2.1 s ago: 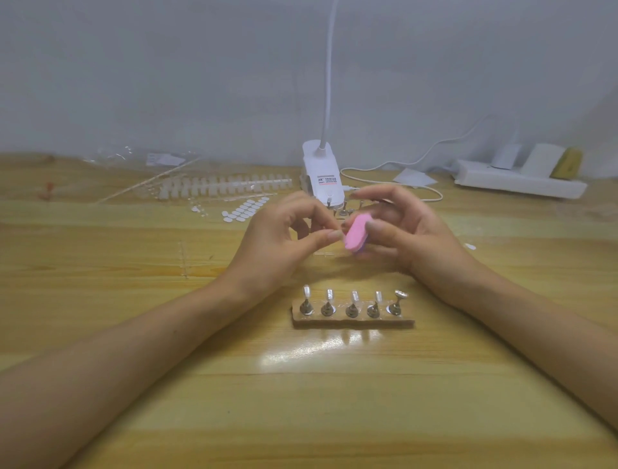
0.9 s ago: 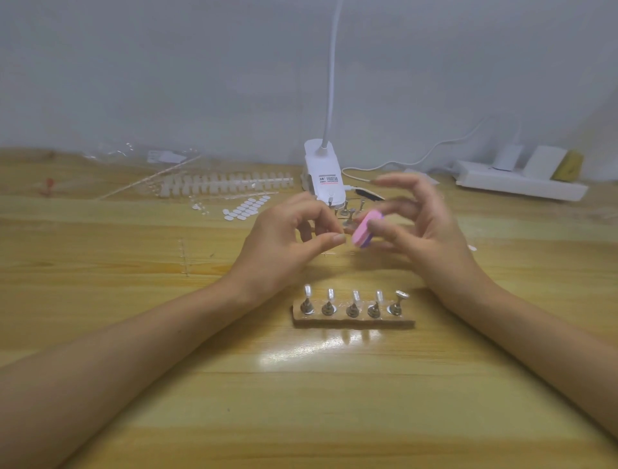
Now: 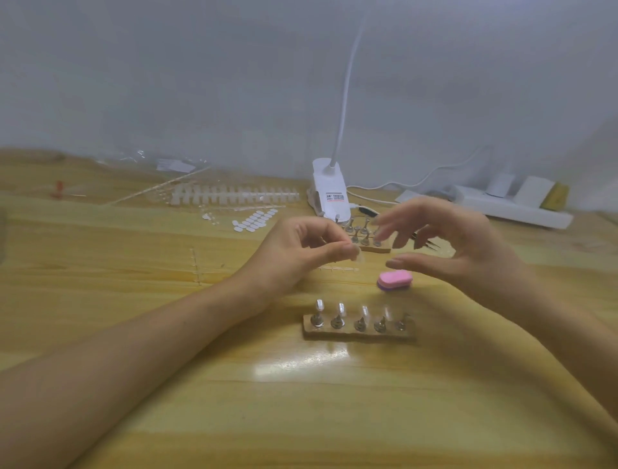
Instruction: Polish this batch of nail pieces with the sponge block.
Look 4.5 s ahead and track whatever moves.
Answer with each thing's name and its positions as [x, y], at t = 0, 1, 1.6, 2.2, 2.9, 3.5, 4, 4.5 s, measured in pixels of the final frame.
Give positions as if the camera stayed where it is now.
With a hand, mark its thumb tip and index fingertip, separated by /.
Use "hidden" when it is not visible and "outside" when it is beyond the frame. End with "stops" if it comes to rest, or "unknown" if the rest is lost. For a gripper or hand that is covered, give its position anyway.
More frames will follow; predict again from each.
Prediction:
wooden rack with five metal stands: [359, 328] [359, 328] [359, 328] [359, 328] [359, 328] [359, 328] [359, 328] [379, 328]
clear nail piece: [358, 253] [390, 245] [421, 300] [413, 307] [409, 312] stops
left hand: [362, 249]/[357, 256] [398, 237]/[389, 259] [436, 316]/[429, 266] [432, 320]/[429, 255] [420, 315]/[431, 231] [420, 317]/[428, 238] [419, 315]/[429, 236] [396, 331]/[421, 238]
right hand: [385, 266]/[378, 229] [386, 252]/[382, 237] [426, 305]/[417, 289] [411, 316]/[411, 301] [404, 321]/[409, 310] [410, 299]/[411, 307] [393, 301]/[398, 294] [412, 334]/[398, 274]

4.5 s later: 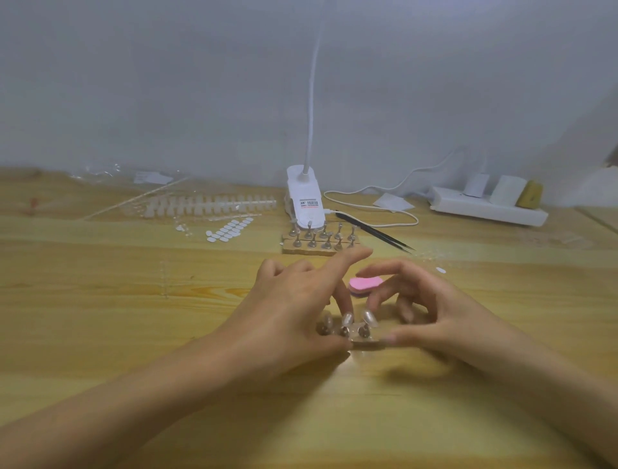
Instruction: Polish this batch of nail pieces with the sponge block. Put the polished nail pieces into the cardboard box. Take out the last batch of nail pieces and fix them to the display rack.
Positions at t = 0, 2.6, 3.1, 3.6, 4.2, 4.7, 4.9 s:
wooden rack with five metal stands: [338, 336] outside outside stops
thin clear plastic sprue: hidden hidden hidden hidden [306, 274] [185, 246] [139, 235]
right hand: [373, 340]/[361, 279] outside outside [468, 244]/[460, 235] [357, 266]/[353, 206] [351, 267]/[341, 204] [350, 266]/[340, 200]

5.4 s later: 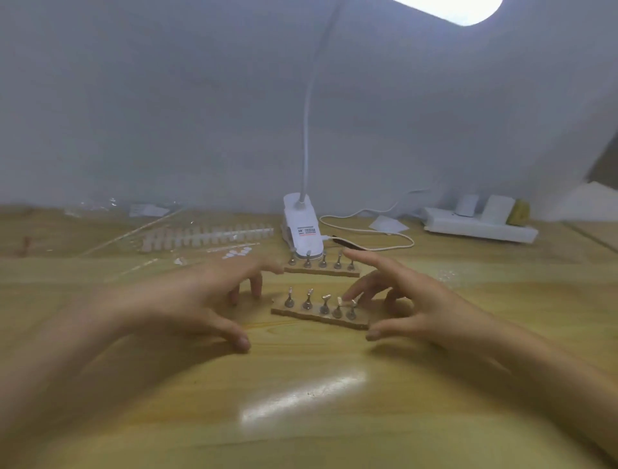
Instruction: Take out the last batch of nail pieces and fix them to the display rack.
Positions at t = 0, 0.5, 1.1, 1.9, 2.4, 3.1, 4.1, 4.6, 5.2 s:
pink and purple sponge block: [422, 287] [422, 287] [422, 287] [426, 287] [467, 255] [466, 271] stops
wooden rack with five metal stands: [323, 314] [333, 327] [344, 333] stops
clear strip of nail pieces: [448, 278] [443, 275] [461, 222] [375, 300] [375, 300] [375, 300] [375, 300] [335, 284] [340, 271]
left hand: [254, 347]/[287, 276] [289, 334]/[293, 319] [303, 345]/[301, 326] [300, 364]/[313, 315] [300, 353]/[309, 319] [305, 345]/[309, 314] [300, 346]/[310, 320] [301, 284]/[314, 277] [327, 263]/[312, 263]
right hand: [361, 330]/[341, 254] [449, 285]/[437, 265] [462, 232]/[454, 213] [419, 298]/[400, 262] [464, 259]/[456, 242] [536, 261]/[536, 249] [398, 310]/[384, 281] [361, 293]/[351, 261] [355, 280]/[348, 246]

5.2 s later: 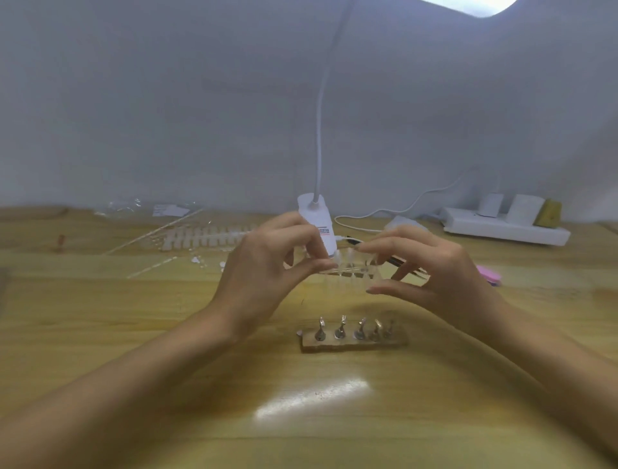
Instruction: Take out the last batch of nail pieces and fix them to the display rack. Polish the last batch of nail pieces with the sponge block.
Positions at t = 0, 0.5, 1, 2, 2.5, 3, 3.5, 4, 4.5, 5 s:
pink and purple sponge block: [488, 275] [488, 275] [475, 274] [368, 283] [354, 290] [360, 278] [365, 272] [362, 277] [361, 279] [351, 291]
clear nail piece: [335, 260] [332, 288] [323, 304] [334, 277] [339, 287] stops
clear strip of nail pieces: [350, 272] [361, 298] [356, 307] stops
left hand: [338, 263]/[323, 263] [339, 290]/[321, 292] [326, 301]/[322, 302] [334, 278]/[327, 280] [342, 287]/[336, 290] stops
right hand: [367, 281]/[360, 247] [379, 308]/[365, 279] [462, 297]/[453, 276] [370, 287]/[369, 269] [358, 289]/[366, 275] [362, 282]/[369, 269] [366, 277]/[373, 265] [361, 280]/[367, 270] [360, 280]/[366, 270] [358, 286]/[364, 274]

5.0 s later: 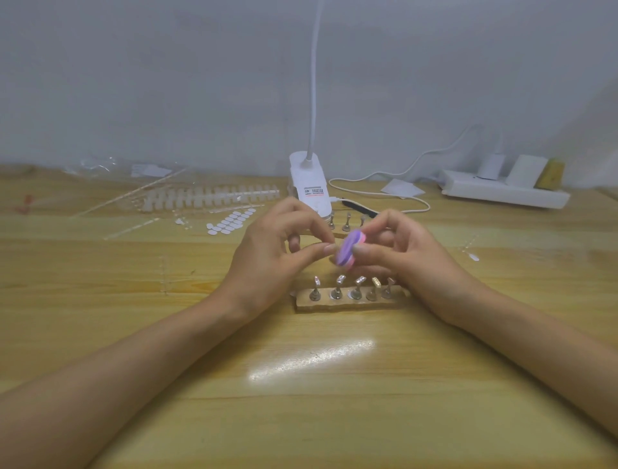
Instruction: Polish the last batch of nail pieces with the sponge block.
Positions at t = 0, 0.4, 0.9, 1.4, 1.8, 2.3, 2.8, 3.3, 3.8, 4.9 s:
pink and purple sponge block: [350, 249] [366, 227] [374, 240] [362, 249] [352, 256] [351, 253] [358, 243] [357, 245] [345, 259] [356, 245]
clear nail piece: [337, 246] [340, 251] [330, 247] [322, 268] [331, 253] [334, 244] [336, 252] [335, 252] [332, 246] [337, 253]
left hand: [339, 248]/[334, 248] [340, 249]/[334, 251] [330, 246]/[325, 249] [325, 264]/[319, 269] [335, 248]/[328, 255] [332, 242]/[328, 245] [336, 250]/[330, 253] [335, 249]/[329, 252] [332, 247]/[328, 251] [335, 251]/[329, 254]
right hand: [356, 244]/[362, 234] [367, 230]/[369, 223] [382, 237]/[364, 209] [364, 249]/[353, 234] [357, 257]/[358, 244] [357, 257]/[356, 244] [359, 247]/[355, 236] [356, 248]/[353, 240] [349, 255]/[349, 248] [354, 245]/[353, 242]

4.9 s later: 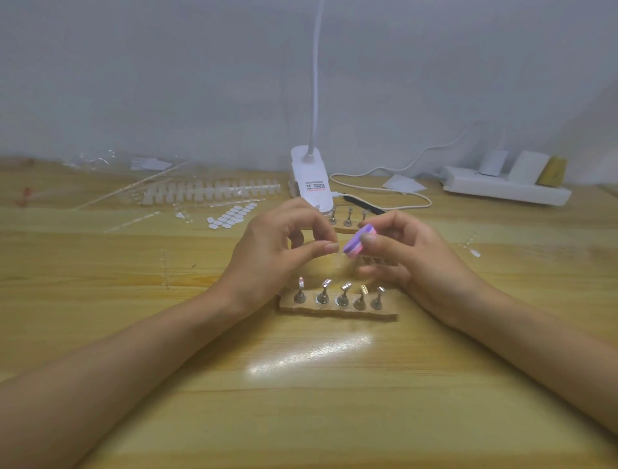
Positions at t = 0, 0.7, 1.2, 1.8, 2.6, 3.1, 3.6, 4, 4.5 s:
pink and purple sponge block: [358, 240] [357, 244] [352, 244] [350, 247] [342, 256] [339, 258] [345, 251] [343, 257] [410, 257]
clear nail piece: [339, 248] [339, 246] [336, 243] [336, 243] [338, 242] [337, 242] [336, 243] [336, 245] [325, 242]
right hand: [357, 240]/[355, 237] [356, 243]/[354, 237] [360, 239]/[355, 232] [356, 245]/[353, 235] [352, 254]/[352, 241] [349, 256]/[351, 244] [352, 248]/[352, 239] [351, 250]/[351, 240] [407, 265]/[412, 247]

